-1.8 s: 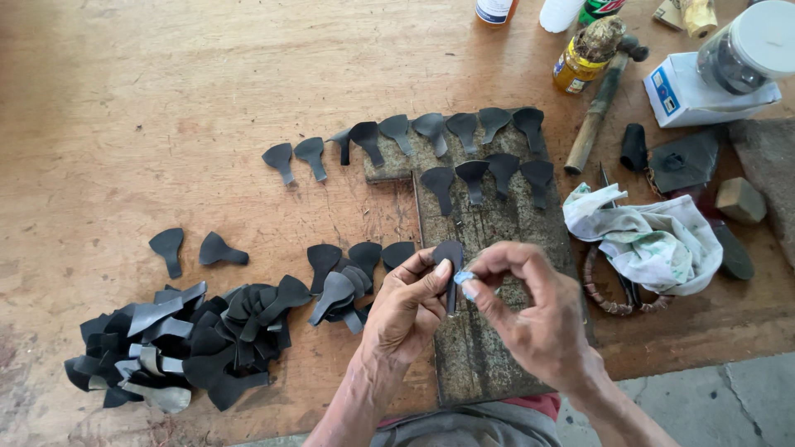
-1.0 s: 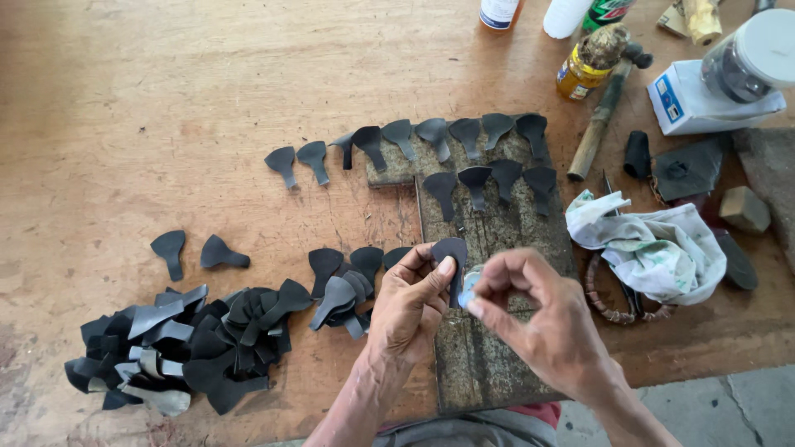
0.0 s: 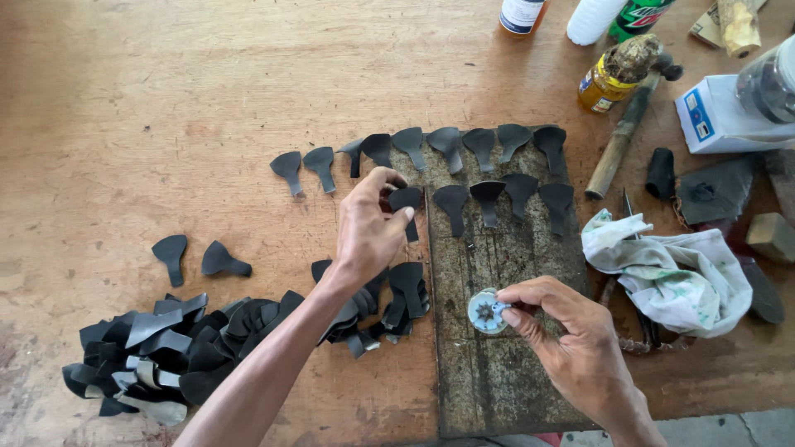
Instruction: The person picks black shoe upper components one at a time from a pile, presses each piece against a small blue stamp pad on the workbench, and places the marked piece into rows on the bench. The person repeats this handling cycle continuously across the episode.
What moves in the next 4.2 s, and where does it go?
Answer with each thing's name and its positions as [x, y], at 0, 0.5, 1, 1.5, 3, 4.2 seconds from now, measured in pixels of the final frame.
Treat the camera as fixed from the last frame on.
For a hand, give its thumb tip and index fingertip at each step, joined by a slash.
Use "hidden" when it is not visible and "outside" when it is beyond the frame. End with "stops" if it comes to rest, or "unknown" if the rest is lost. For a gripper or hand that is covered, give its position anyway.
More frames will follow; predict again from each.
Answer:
small blue sponge dauber: [499, 308] [495, 310] [482, 292] [491, 283] [481, 284] [471, 279]
bunch of black shoe pieces: [288, 169] [288, 169] [289, 173] [311, 163] [367, 155] [389, 141]
left hand: [409, 206]/[403, 184] [409, 193]/[401, 177] [307, 185]/[293, 161] [328, 179]/[329, 143] [376, 171]/[373, 155] [400, 158]/[394, 128]
right hand: [504, 318]/[502, 298] [502, 320]/[499, 302] [493, 299]/[488, 283] [499, 290]/[491, 277] [490, 291]/[488, 276] [475, 286]/[473, 272]

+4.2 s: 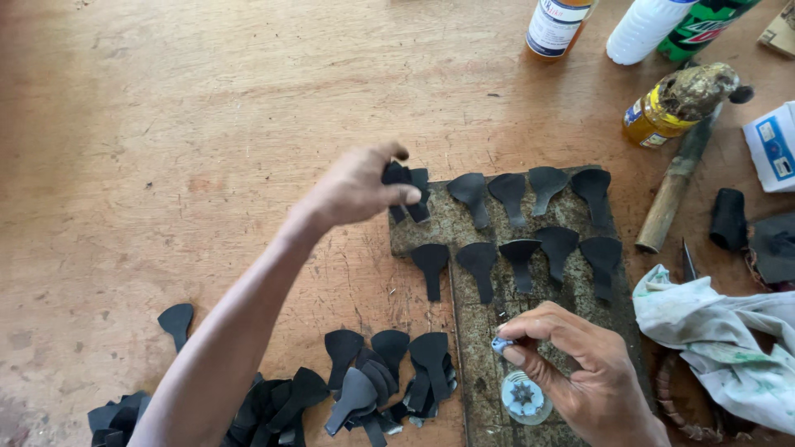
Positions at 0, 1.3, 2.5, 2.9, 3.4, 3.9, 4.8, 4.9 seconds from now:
small blue sponge dauber: [502, 344] [500, 337] [500, 339] [505, 338] [504, 334] [503, 334] [523, 329] [524, 328]
bunch of black shoe pieces: [405, 189] [389, 185] [493, 194] [534, 186] [535, 180] [555, 171] [580, 128] [575, 126]
left hand: [418, 197]/[409, 162] [384, 175]/[394, 178] [487, 210]/[485, 170] [522, 201]/[537, 171] [517, 199]/[530, 159] [545, 192]/[545, 167] [585, 137]/[548, 75] [572, 126]/[542, 65]
right hand: [507, 352]/[504, 337] [507, 347]/[503, 329] [508, 345]/[506, 332] [509, 346]/[512, 331] [507, 343]/[510, 328] [507, 344]/[510, 326] [527, 341]/[533, 323] [533, 336]/[538, 320]

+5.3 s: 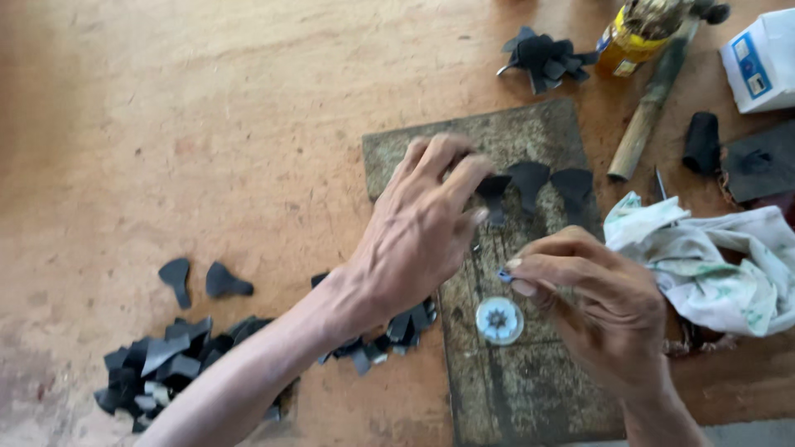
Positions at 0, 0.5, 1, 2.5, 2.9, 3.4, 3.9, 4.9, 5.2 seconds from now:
small blue sponge dauber: [507, 274] [498, 311] [502, 304] [487, 297] [472, 318] [478, 314] [480, 314] [477, 326] [491, 305]
black fan-shaped shoe piece: hidden [425, 288] [408, 319] [468, 313] [468, 310] [467, 313] [469, 310] [449, 293] [459, 305]
left hand: [468, 219]/[478, 174] [419, 298]/[421, 272] [414, 329]/[401, 305] [456, 327]/[456, 297] [456, 323]/[456, 293] [452, 318]/[453, 290] [458, 319]/[457, 291] [448, 308]/[437, 262] [454, 312]/[452, 266]
right hand: [521, 288]/[519, 274] [502, 317]/[499, 301] [505, 306]/[506, 293] [493, 309]/[509, 280] [477, 328]/[488, 298] [490, 323]/[507, 288] [486, 325]/[491, 302] [489, 337]/[487, 321] [496, 317]/[495, 300]

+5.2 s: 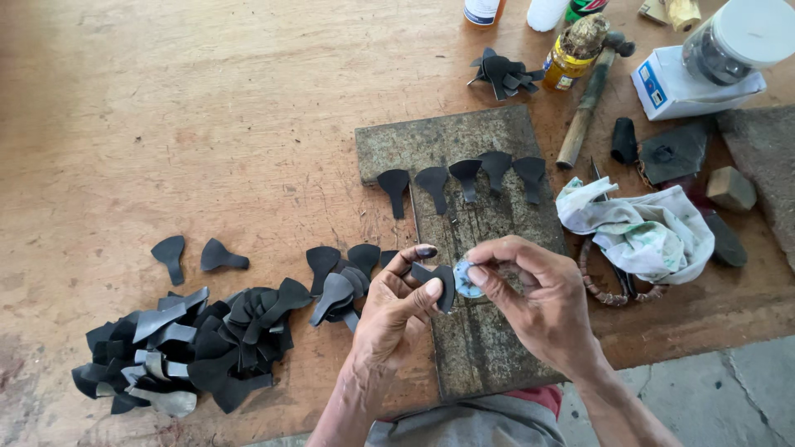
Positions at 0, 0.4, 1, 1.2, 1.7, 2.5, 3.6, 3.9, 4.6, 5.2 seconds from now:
small blue sponge dauber: [468, 267] [459, 275] [453, 288] [455, 272] [466, 266] [464, 262] [454, 282] [451, 302] [470, 296] [465, 274]
black fan-shaped shoe piece: [439, 281] [440, 276] [432, 264] [435, 264] [445, 275] [445, 277] [439, 263] [437, 261] [432, 258] [357, 210]
left hand: [435, 283]/[431, 249] [437, 277]/[431, 249] [429, 268]/[422, 248] [432, 269]/[425, 252] [437, 277]/[434, 257] [440, 277]/[440, 266] [432, 263]/[432, 256] [430, 262]/[425, 254] [428, 262]/[423, 242] [355, 216]/[342, 194]
right hand: [473, 277]/[471, 263] [467, 280]/[468, 261] [460, 293]/[466, 276] [464, 283]/[471, 266] [472, 278]/[484, 257] [474, 273]/[485, 253] [460, 292]/[469, 273] [461, 308]/[470, 291] [482, 305]/[485, 290] [467, 279]/[470, 269]

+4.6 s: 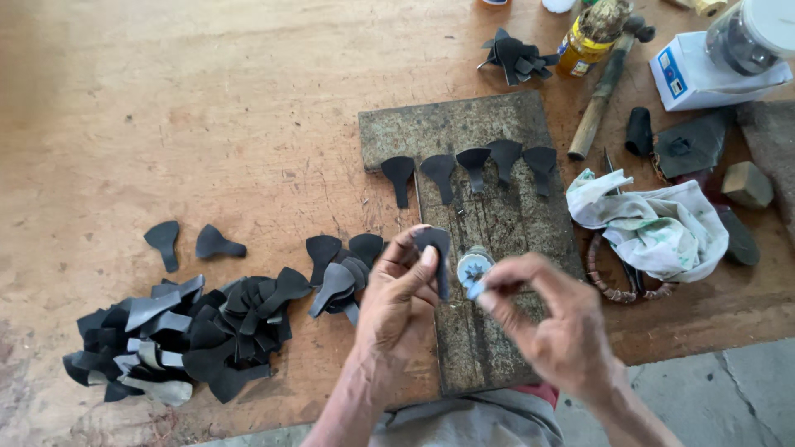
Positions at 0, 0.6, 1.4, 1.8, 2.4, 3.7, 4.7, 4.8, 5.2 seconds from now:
small blue sponge dauber: [475, 289] [468, 266] [466, 266] [470, 264] [477, 254] [459, 279] [456, 290] [453, 300] [463, 250]
black fan-shaped shoe piece: [436, 250] [358, 198] [366, 172] stops
black fan-shaped shoe piece: hidden [402, 262] [405, 258] [375, 262] [441, 271] [448, 274] [443, 264] [440, 264] [449, 279]
left hand: [431, 253]/[426, 232] [356, 204]/[343, 181] [400, 272]/[404, 232] [393, 268]/[391, 255] [430, 278]/[432, 259] [438, 279]/[439, 257] [431, 268]/[428, 247] [430, 267]/[427, 246] [438, 279]/[438, 256]
right hand: [486, 299]/[490, 284] [470, 271]/[474, 261] [469, 272]/[471, 258] [476, 273]/[477, 255] [488, 264]/[485, 252] [466, 284]/[477, 262] [466, 296]/[478, 267] [466, 308]/[476, 278] [471, 260]/[482, 237]

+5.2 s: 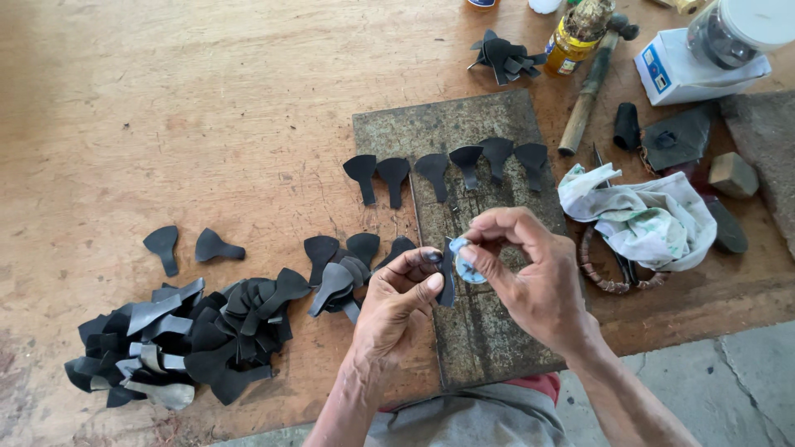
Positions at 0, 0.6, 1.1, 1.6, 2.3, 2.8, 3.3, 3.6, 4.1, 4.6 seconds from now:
small blue sponge dauber: [458, 246] [467, 270] [467, 264] [463, 260] [449, 270] [456, 268] [452, 269] [451, 261] [453, 259] [444, 268]
black fan-shaped shoe piece: [446, 276] [441, 274] [443, 276] [442, 278] [432, 255] [438, 264] [437, 263] [436, 260] [434, 257] [433, 253]
left hand: [435, 277]/[434, 254] [440, 277]/[432, 233] [437, 277]/[438, 240] [438, 277]/[439, 239] [427, 257]/[424, 232] [429, 265]/[428, 251] [429, 263]/[433, 247] [429, 261]/[431, 247] [425, 257]/[425, 247] [423, 256]/[420, 240]
right hand: [467, 255]/[477, 233] [471, 279]/[475, 257] [479, 271]/[485, 244] [472, 268]/[478, 241] [458, 279]/[471, 258] [464, 276]/[478, 256] [459, 276]/[473, 254] [459, 271]/[475, 251] [462, 267]/[475, 249] [453, 279]/[466, 257]

